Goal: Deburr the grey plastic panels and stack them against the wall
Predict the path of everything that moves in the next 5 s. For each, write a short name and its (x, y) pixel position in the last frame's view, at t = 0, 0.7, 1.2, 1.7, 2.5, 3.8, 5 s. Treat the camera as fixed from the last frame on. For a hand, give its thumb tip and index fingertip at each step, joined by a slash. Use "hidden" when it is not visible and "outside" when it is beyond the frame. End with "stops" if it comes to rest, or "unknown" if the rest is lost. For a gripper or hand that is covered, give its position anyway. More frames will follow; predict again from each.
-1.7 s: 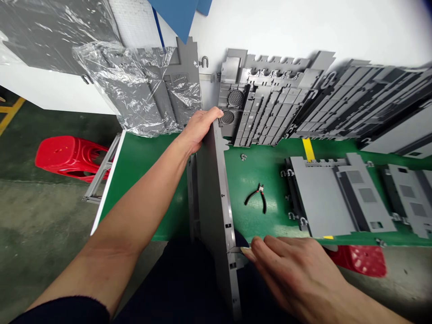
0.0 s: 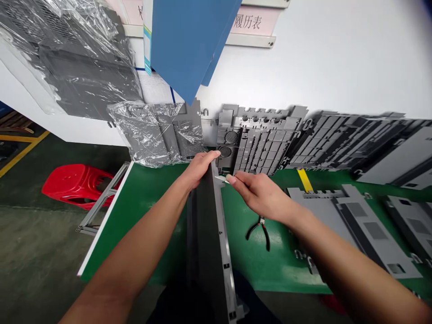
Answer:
grey plastic panel with round vents: (212, 243) (213, 238) (214, 239) (215, 239) (216, 240) (214, 240) (206, 232)
slim metal deburring knife: (225, 180) (220, 171) (222, 171) (223, 172) (224, 175) (223, 179) (239, 177)
right hand: (229, 180)/(244, 192) (224, 172)/(237, 180) (226, 173)/(237, 179) (226, 174)/(237, 180) (227, 179)/(239, 183) (226, 179)/(239, 184) (233, 179)/(228, 180)

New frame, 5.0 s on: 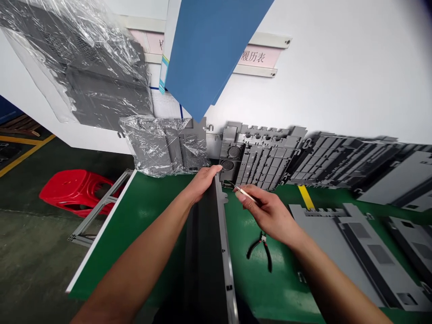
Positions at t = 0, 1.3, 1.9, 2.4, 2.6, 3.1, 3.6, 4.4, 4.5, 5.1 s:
grey plastic panel with round vents: (213, 250) (214, 251) (202, 252) (164, 261) (154, 264) (182, 252) (203, 247) (236, 276) (241, 279) (231, 269)
slim metal deburring knife: (246, 194) (230, 194) (282, 222) (283, 285) (269, 284) (279, 299) (292, 316) (273, 247) (265, 227) (229, 186)
left hand: (222, 165)/(216, 181) (220, 163)/(216, 175) (205, 161)/(194, 171) unknown
right hand: (241, 197)/(234, 196) (232, 194)/(230, 194) (273, 215)/(276, 229) (272, 273)/(274, 289) (259, 271)/(264, 288) (269, 286)/(270, 302) (291, 303)/(276, 302) (279, 245)/(267, 256) (271, 227)/(271, 243) (234, 185)/(244, 195)

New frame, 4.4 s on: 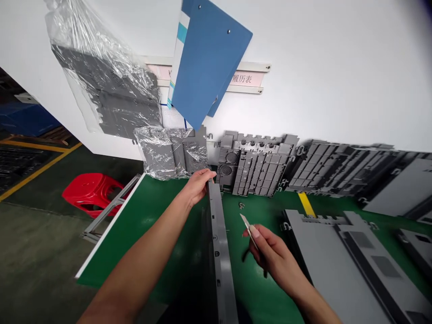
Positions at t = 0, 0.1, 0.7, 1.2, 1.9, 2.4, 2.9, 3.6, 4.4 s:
grey plastic panel with round vents: (215, 252) (218, 254) (211, 245) (212, 248) (212, 247) (211, 248) (213, 248) (213, 248) (209, 245)
slim metal deburring knife: (250, 234) (243, 215) (218, 183) (217, 186) (219, 188) (219, 189) (220, 190) (221, 191) (218, 182)
right hand: (254, 231)/(246, 243) (246, 213)/(248, 230) (220, 181)/(231, 191) (220, 186)/(233, 192) (222, 188)/(236, 193) (222, 190)/(237, 194) (224, 192)/(238, 195) (225, 196)/(239, 199) (219, 184)/(231, 197)

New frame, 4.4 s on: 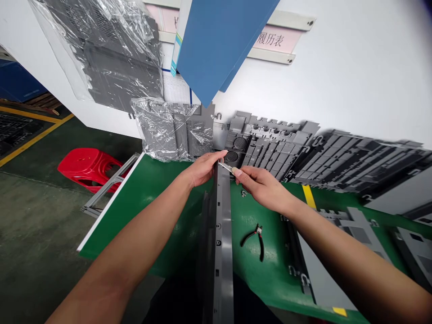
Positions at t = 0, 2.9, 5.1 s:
grey plastic panel with round vents: (219, 241) (224, 258) (225, 257)
slim metal deburring knife: (230, 169) outside hidden
left hand: (231, 151)/(222, 163) (232, 162)/(224, 165) (234, 163)/(226, 165)
right hand: (234, 171)/(243, 187) outside unknown

